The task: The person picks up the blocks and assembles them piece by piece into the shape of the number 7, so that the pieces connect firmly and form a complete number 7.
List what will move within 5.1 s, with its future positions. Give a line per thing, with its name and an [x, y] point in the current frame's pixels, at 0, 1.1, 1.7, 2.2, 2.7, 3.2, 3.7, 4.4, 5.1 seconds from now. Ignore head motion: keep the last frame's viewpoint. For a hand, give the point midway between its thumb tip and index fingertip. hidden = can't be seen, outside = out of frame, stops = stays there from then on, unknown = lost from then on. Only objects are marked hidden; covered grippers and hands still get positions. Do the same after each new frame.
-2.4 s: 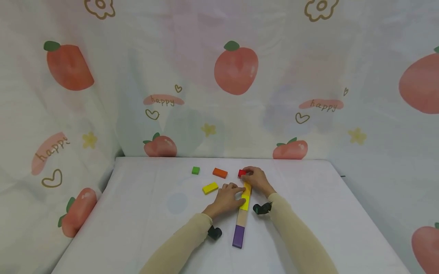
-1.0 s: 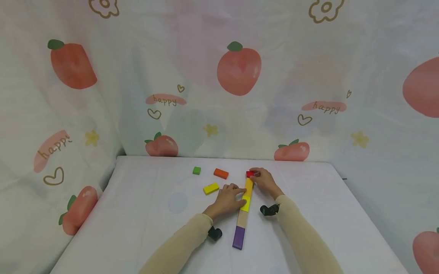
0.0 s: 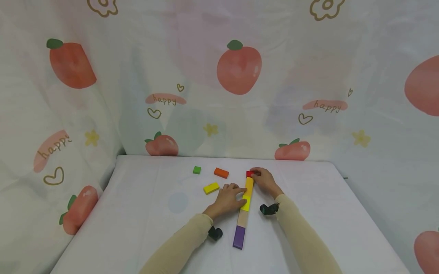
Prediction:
left hand: [254, 195] [254, 195] [254, 195] [254, 194] [254, 194] [246, 194] [234, 180] [225, 170] [226, 170]

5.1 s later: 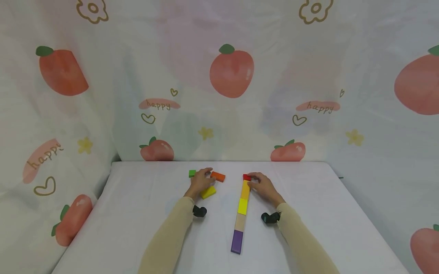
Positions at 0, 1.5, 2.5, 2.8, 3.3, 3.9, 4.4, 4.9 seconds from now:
dark orange rectangular block: [218, 177] [221, 176] [231, 176] [233, 176] stops
left hand: [222, 173] [225, 176] [234, 176] [236, 176] stops

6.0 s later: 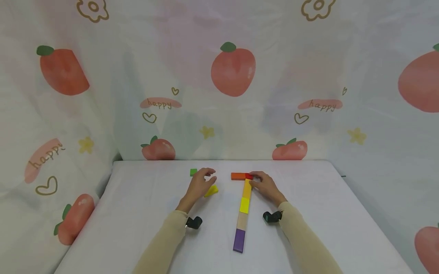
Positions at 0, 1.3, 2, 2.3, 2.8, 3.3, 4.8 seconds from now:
yellow rectangular block: [212, 190] [212, 190] [211, 190] [212, 190] [211, 190] [210, 189] [212, 178]
left hand: [224, 174] [213, 187] [215, 192] [215, 192] [214, 193] [213, 190] [215, 179]

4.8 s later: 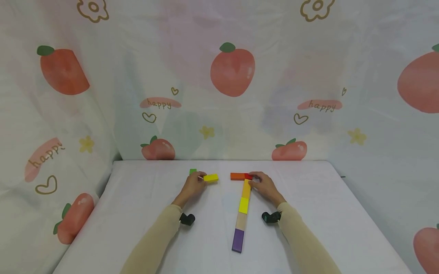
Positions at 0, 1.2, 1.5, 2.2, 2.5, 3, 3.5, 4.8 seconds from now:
yellow rectangular block: [211, 178] [219, 176] [220, 176] [223, 175] stops
left hand: [214, 179] [222, 176] [223, 176] [227, 174] stops

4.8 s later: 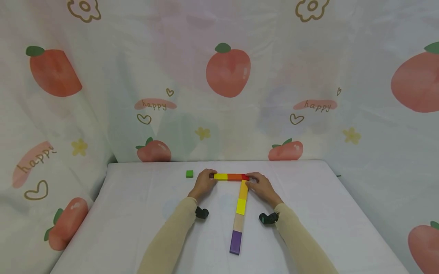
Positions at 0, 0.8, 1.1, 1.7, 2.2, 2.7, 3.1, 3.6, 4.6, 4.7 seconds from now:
left hand: [224, 177] [223, 176] [219, 175] [210, 173] [201, 169] [195, 171] stops

